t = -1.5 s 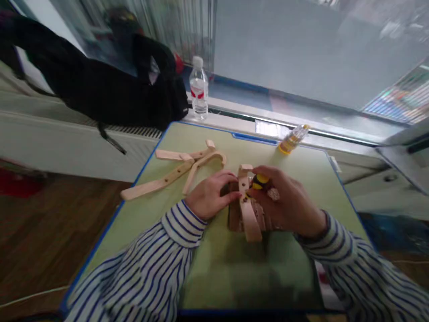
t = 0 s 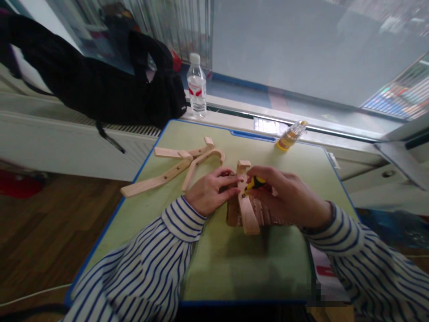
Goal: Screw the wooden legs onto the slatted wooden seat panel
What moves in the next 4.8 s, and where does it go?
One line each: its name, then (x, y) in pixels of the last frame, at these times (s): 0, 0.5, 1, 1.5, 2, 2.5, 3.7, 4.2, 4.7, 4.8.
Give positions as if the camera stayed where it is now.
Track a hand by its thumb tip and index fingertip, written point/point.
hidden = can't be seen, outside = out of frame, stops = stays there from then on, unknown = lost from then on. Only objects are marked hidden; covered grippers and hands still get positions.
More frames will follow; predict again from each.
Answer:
yellow and black screwdriver: (255, 183) (257, 180) (255, 183) (254, 184) (255, 180) (258, 180) (254, 177) (255, 178) (260, 176) (258, 179)
left hand: (239, 190)/(245, 180) (240, 190)/(243, 181) (240, 191)/(244, 181) (240, 191)/(245, 183) (239, 190)/(243, 181) (238, 188)/(243, 180) (252, 191)/(254, 185) (247, 191)/(255, 187) (255, 193)/(252, 180) (254, 193)/(251, 180)
right hand: (252, 194)/(246, 177) (251, 189)/(251, 166) (265, 190)/(245, 171) (258, 190)/(244, 182) (256, 188)/(252, 178) (254, 183)/(261, 178) (256, 188)/(249, 177) (250, 185)/(251, 177) (259, 190)/(251, 172) (261, 190)/(250, 178)

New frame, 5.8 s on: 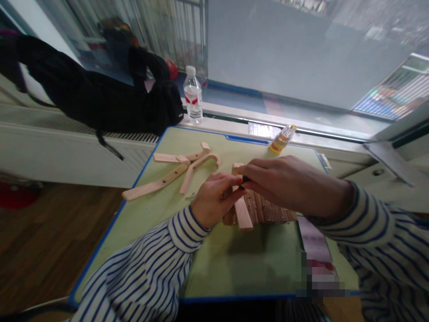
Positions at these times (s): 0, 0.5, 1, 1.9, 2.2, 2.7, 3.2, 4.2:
left hand: (245, 193)/(244, 186) (243, 193)/(249, 188) (248, 195)/(243, 183) (248, 196)/(245, 185) (248, 196)/(246, 185) (246, 195)/(251, 191) (252, 196)/(246, 184) (245, 196)/(245, 182)
right hand: (251, 186)/(244, 181) (242, 185)/(254, 185) (253, 191)/(243, 175) (253, 187)/(247, 184) (254, 186)/(250, 184) (251, 186)/(261, 187) (246, 185)/(260, 184) (253, 183)/(255, 187)

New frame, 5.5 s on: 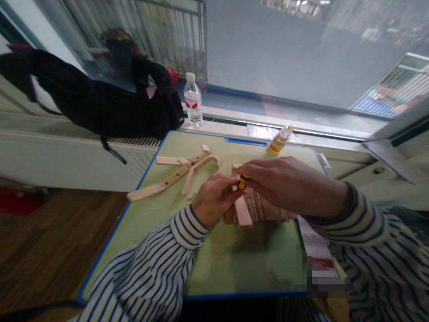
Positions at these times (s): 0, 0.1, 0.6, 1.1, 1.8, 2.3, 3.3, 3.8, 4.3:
yellow and black screwdriver: (243, 181) (244, 180) (249, 175) (250, 174) (245, 179) (250, 176) hidden hidden hidden
right hand: (252, 184)/(239, 179) (251, 184)/(240, 177) (246, 184)/(248, 179) (246, 181)/(244, 172) (247, 186)/(238, 180) (245, 181)/(241, 171) (246, 186)/(244, 182) stops

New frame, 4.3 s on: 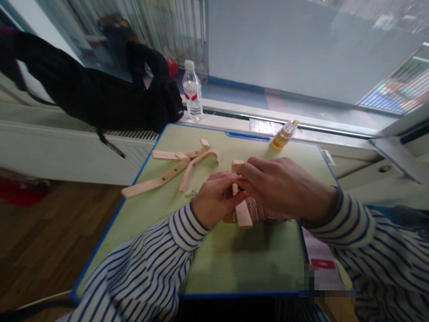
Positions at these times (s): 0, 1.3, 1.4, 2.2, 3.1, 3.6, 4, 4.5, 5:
yellow and black screwdriver: hidden hidden hidden hidden (251, 176) (287, 205) (266, 234) (262, 226) (263, 230)
left hand: (245, 191)/(245, 182) (242, 190)/(248, 185) (241, 190)/(249, 186) (240, 189)/(249, 186) (224, 185)/(232, 170) (240, 245)/(232, 205) (239, 230)/(236, 204) (242, 223)/(241, 195) (196, 217)/(189, 207)
right hand: (244, 186)/(240, 178) (247, 183)/(247, 180) (247, 184)/(246, 180) (245, 182)/(247, 180) (255, 182)/(258, 179) (333, 232)/(323, 220) (301, 264)/(291, 254) (297, 251)/(288, 246) (311, 253)/(298, 240)

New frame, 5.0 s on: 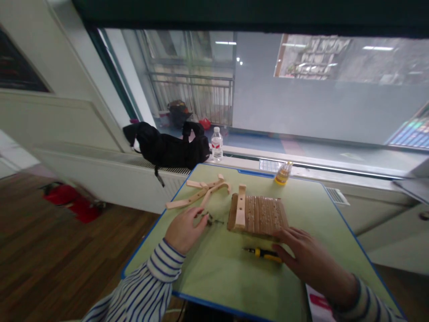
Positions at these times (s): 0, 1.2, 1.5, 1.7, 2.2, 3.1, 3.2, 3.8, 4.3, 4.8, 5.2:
curved light wooden leg: (211, 190) (210, 188) (210, 188) (210, 188) (220, 185) (268, 203) (269, 204) (260, 212) (258, 213) (252, 213) (251, 205)
left hand: (208, 216)/(205, 212) (198, 199)/(197, 206) (198, 195)/(198, 203) (199, 193)/(199, 204) (209, 198)/(206, 212) (244, 237)/(242, 213) (244, 233)/(245, 215) (239, 222)/(244, 212) (240, 221)/(244, 208) (239, 220)/(243, 209) (254, 226)/(252, 209)
right hand: (276, 247)/(271, 241) (220, 185)/(220, 185) (217, 179)/(221, 185) (218, 174)/(218, 173) (223, 168)/(220, 156) (271, 172)/(267, 170) (273, 175)/(269, 174) (260, 186)/(257, 184) (260, 189)/(255, 185) (256, 189)/(250, 186) (257, 191)/(251, 187)

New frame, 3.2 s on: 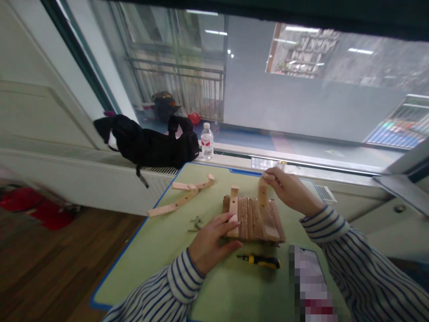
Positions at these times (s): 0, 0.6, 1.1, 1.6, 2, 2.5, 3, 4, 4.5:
curved light wooden leg: (264, 208) (253, 214) (250, 214) (244, 214) (243, 205) stops
left hand: (238, 245)/(238, 224) (232, 232)/(238, 220) (233, 230)/(237, 215) (232, 229)/(236, 217) (249, 237)/(246, 217) (247, 226)/(248, 214) (247, 220)/(247, 212) stops
right hand: (270, 179)/(265, 177) (254, 189)/(251, 186) (254, 192)/(249, 187) (250, 193)/(244, 188) stops

